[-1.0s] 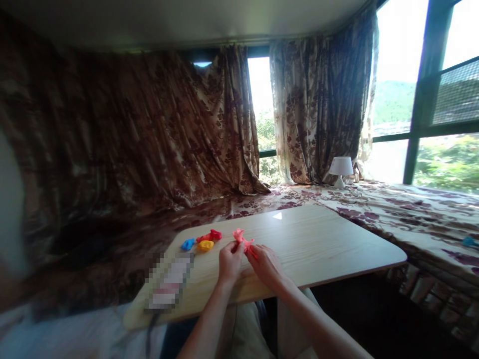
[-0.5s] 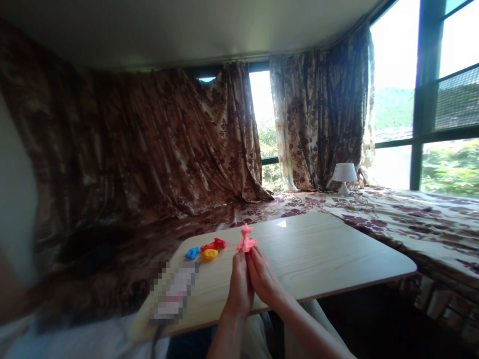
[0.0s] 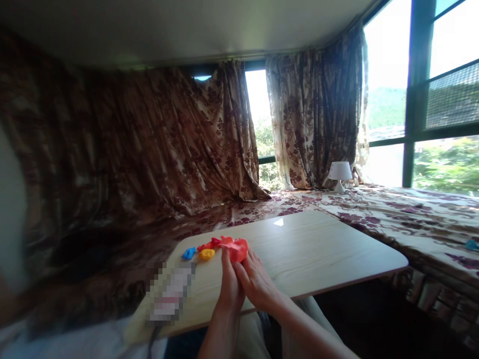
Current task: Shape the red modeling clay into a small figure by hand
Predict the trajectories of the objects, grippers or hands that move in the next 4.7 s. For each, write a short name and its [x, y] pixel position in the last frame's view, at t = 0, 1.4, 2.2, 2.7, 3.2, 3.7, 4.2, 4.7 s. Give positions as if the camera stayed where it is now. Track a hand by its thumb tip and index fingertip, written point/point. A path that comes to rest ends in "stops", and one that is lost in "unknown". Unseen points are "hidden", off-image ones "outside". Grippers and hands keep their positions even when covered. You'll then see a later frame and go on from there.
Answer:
large piece of red modeling clay: [237, 250] [243, 245] [237, 244] [242, 249] [243, 249] [242, 247] [243, 248] [256, 250]
left hand: [227, 247]/[248, 237] [249, 252]/[249, 248] [243, 251]/[243, 248] [249, 255]/[250, 251] [247, 255]/[250, 254] [247, 255]/[249, 252] [247, 255]/[250, 253] [256, 261]/[258, 253]
right hand: [238, 259]/[233, 244] [249, 239]/[246, 255] [247, 257]/[247, 256] [251, 255]/[250, 268] [253, 267]/[249, 274] [252, 263]/[248, 261] [251, 262]/[247, 261] [255, 254]/[253, 259]

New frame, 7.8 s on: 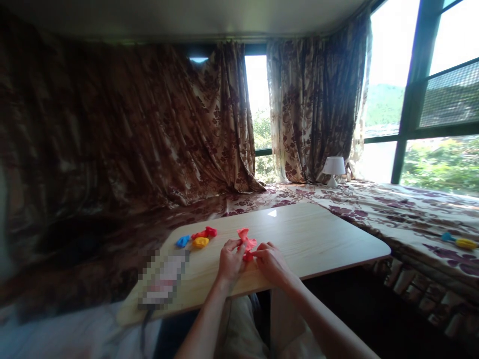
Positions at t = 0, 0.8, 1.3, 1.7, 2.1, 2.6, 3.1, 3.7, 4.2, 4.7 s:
right hand: [259, 258]/[248, 257] [258, 257]/[250, 258] [259, 257]/[249, 258] [257, 259]/[250, 263] [261, 255]/[250, 254] [246, 238]/[243, 241] [246, 239]/[243, 240] [247, 241]/[244, 243] [248, 240]/[244, 243] [246, 238]/[244, 238]

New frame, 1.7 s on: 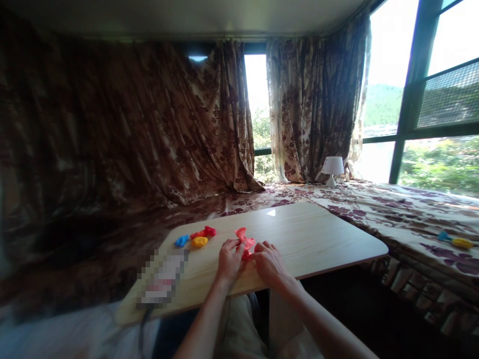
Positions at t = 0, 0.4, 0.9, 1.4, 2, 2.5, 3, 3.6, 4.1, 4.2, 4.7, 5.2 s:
right hand: [256, 259]/[249, 263] [260, 255]/[250, 254] [245, 238]/[242, 240] [245, 239]/[242, 240] [246, 240]/[244, 242] [247, 239]/[243, 242] [246, 238]/[243, 238] [246, 238]/[245, 243] [248, 240]/[246, 240] [247, 240]/[246, 239] [245, 236]/[236, 233] [247, 238]/[237, 239]

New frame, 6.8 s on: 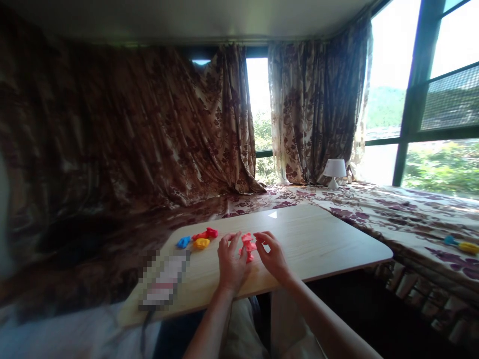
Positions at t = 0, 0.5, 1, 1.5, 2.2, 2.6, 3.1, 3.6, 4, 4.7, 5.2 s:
left hand: [242, 247]/[240, 233] [236, 239]/[239, 237] [242, 232]/[245, 233] [244, 235]/[247, 237] [243, 235]/[245, 236] [242, 231]/[245, 235] [243, 236]/[244, 236] [241, 232]/[243, 234] [242, 232]/[244, 236] [238, 230]/[241, 232] [238, 244]/[242, 241]
right hand: [259, 242]/[253, 236] [256, 240]/[255, 233] [247, 241]/[244, 242] [247, 243]/[244, 244] [247, 242]/[244, 244] [247, 242]/[244, 243] [247, 242]/[244, 244] [246, 242]/[243, 243] [246, 242]/[243, 243] [247, 242]/[244, 244] [253, 240]/[248, 240]

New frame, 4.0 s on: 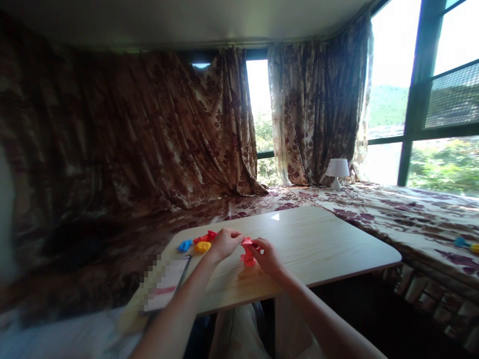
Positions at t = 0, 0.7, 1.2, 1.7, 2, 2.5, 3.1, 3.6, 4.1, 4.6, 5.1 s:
left hand: [244, 235]/[245, 239] [239, 233]/[243, 235] [240, 247]/[244, 244] [246, 246]/[248, 245] [245, 247]/[249, 246] [244, 248]/[248, 247] [244, 249]/[249, 249] [246, 250]/[250, 248] stops

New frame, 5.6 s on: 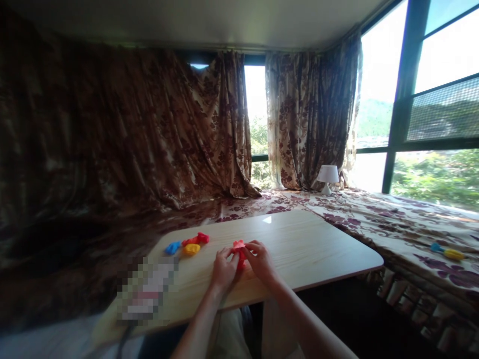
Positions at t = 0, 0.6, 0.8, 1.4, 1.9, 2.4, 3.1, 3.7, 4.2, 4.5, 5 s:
left hand: [238, 250]/[242, 249] [238, 250]/[242, 249] [238, 251]/[242, 250] [235, 254]/[239, 251] [232, 254]/[236, 254] [225, 256]/[231, 251] [226, 257]/[232, 254] [238, 257]/[237, 250] [240, 257]/[239, 256] [238, 257]/[236, 256] [236, 261]/[238, 258]
right hand: [243, 247]/[238, 249] [245, 249]/[239, 252] [245, 250]/[239, 252] [243, 250]/[240, 252] [247, 247]/[242, 249] [248, 262]/[240, 246] [241, 247]/[241, 247] [240, 250]/[242, 249] [240, 254]/[242, 250] [244, 250]/[239, 252] [240, 254]/[240, 252]

